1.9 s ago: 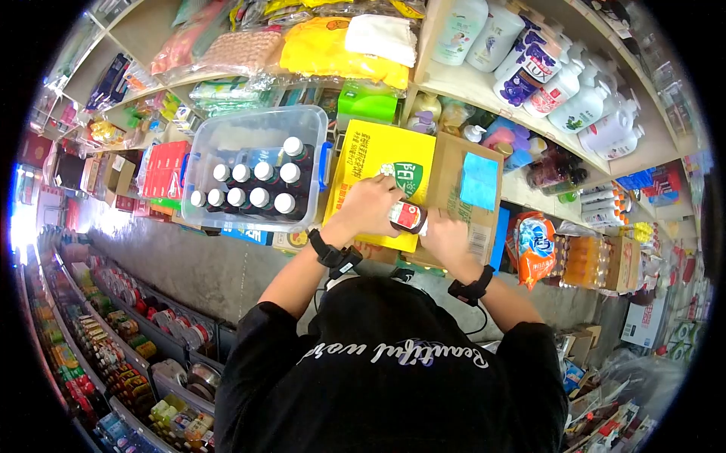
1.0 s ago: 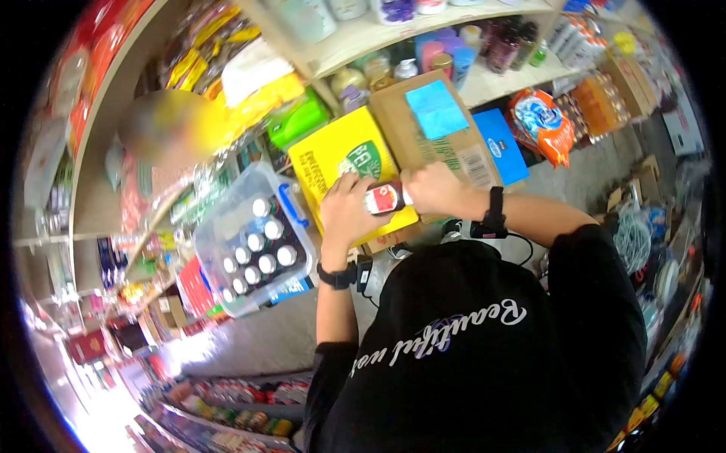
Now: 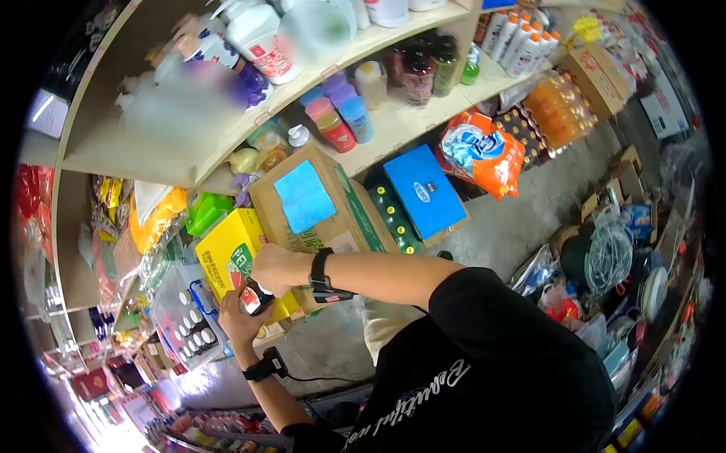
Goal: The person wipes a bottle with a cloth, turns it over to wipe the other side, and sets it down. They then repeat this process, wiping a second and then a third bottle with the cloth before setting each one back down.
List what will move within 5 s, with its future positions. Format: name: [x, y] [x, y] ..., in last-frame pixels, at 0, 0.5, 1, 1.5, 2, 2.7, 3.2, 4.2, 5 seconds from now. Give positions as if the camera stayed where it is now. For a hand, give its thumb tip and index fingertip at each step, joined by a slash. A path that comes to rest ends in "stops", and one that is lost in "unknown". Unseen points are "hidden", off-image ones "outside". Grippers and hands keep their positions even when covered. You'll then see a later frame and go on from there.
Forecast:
white wiping cloth: [264, 288] [270, 282] [276, 277] stops

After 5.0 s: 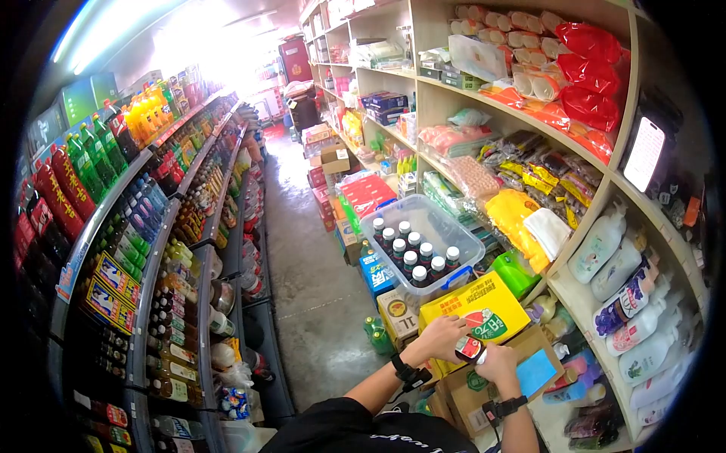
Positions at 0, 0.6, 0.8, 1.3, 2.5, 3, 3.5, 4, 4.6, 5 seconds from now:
white wiping cloth: [482, 357] [482, 357] [482, 356] [478, 356] [638, 195] [502, 323] [485, 350] [478, 374] stops
right hand: [479, 364]/[487, 356] [480, 363]/[487, 356] [479, 364]/[487, 357] [477, 364]/[484, 355] [635, 191]/[650, 165] [500, 325]/[511, 300] [482, 374]/[498, 337] [470, 360]/[486, 333] [480, 355]/[491, 332] [479, 392]/[481, 385]

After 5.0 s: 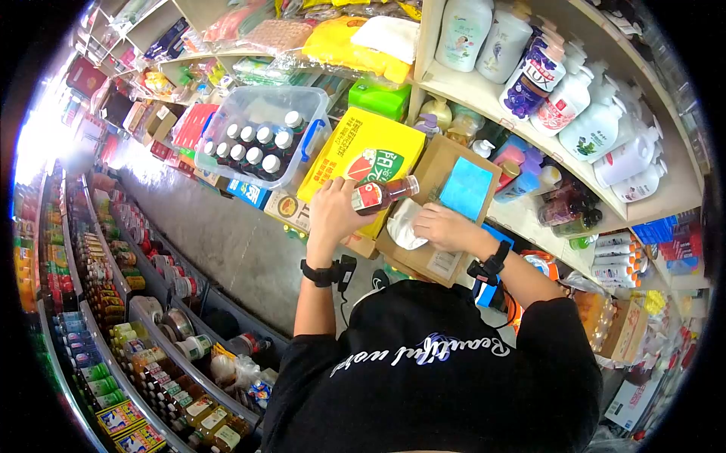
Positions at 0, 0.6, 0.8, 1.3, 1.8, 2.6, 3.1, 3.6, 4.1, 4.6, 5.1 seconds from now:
dark sauce bottle with red label: [371, 197] [365, 199] [367, 198] [370, 199] [374, 201] [382, 201] [382, 198] [384, 197] stops
white wiping cloth: [406, 224] [389, 194] [381, 192] [387, 184] [390, 203] [439, 198] [420, 211] [420, 195] [423, 202] [421, 196] [430, 209]
left hand: [373, 213]/[356, 185] [373, 214]/[356, 185] [376, 213]/[358, 186] [375, 215]/[361, 185] [378, 216]/[363, 186] [384, 216]/[370, 188] [387, 214]/[373, 184] stops
right hand: [421, 241]/[417, 233] [394, 186]/[392, 168] [390, 208]/[384, 180] [392, 201]/[393, 190] [396, 201]/[397, 191] [435, 201]/[428, 178] [418, 196]/[422, 179] [422, 199]/[422, 191] [415, 212]/[416, 201] [411, 201]/[420, 188] [420, 219]/[411, 212]

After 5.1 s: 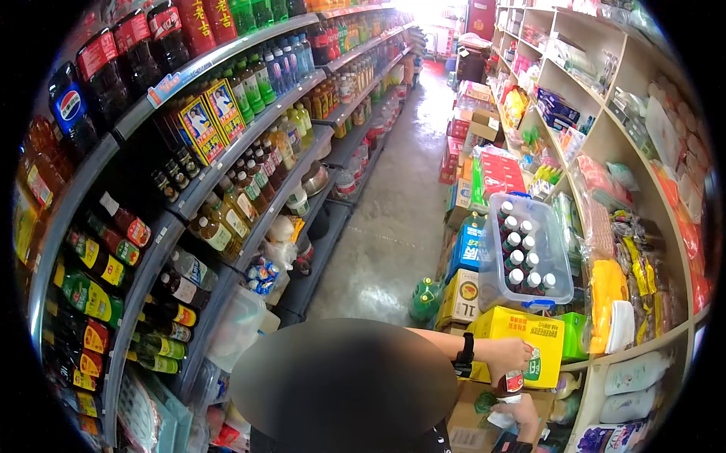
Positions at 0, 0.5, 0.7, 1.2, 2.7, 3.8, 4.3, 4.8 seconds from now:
right hand: [496, 409]/[499, 400] [503, 405]/[513, 402] [504, 401]/[511, 402] [491, 410]/[494, 404] [493, 410]/[495, 407] [497, 404]/[502, 405] [496, 408]/[502, 401] [503, 402]/[514, 397]

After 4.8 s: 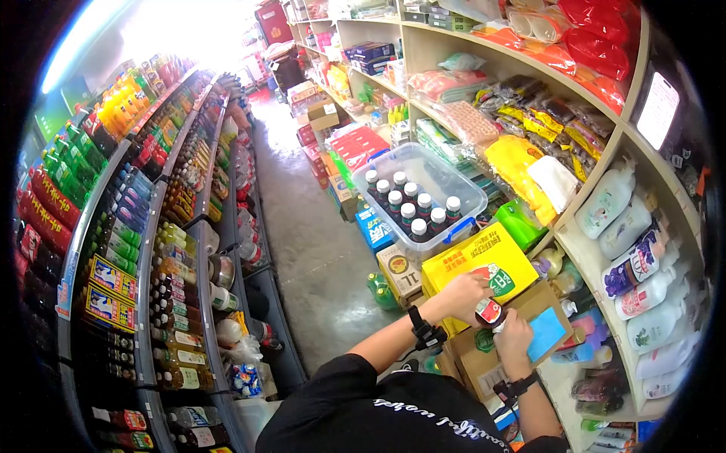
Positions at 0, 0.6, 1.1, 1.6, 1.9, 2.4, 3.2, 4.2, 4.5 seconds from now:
dark sauce bottle with red label: [489, 311] [488, 309] [484, 298] [493, 286] [501, 303] [499, 306] [502, 305] [496, 309] [494, 307]
white wiping cloth: [500, 325] [502, 322] [487, 335] [484, 344] [518, 317] [528, 314] [528, 300] [506, 312] [504, 312]
left hand: [479, 324]/[486, 297] [479, 321]/[485, 296] [470, 310]/[492, 278] [490, 313]/[479, 280] [485, 320]/[502, 287] stops
right hand: [502, 325]/[508, 315] [495, 325]/[504, 316] [476, 342]/[488, 332] [471, 353]/[499, 323] [518, 313]/[526, 302] [539, 300]/[543, 294] [531, 299]/[531, 288] [522, 306]/[522, 321] [510, 300]/[510, 307]

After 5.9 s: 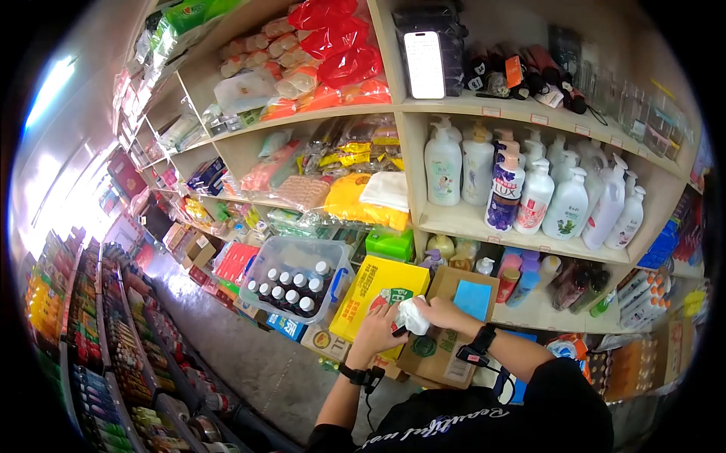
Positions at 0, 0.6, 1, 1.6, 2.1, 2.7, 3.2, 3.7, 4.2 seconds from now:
white wiping cloth: [414, 316] [419, 319] [428, 316] [431, 306] [430, 310] [431, 305] [431, 310] [430, 305] [435, 309]
right hand: [414, 300]/[426, 318] [413, 310]/[419, 317] [421, 305]/[423, 308] [424, 296]/[433, 287] [426, 302]/[428, 293] [421, 303]/[421, 302] [424, 306]/[425, 302] [422, 306]/[423, 302] [424, 307]/[426, 290]

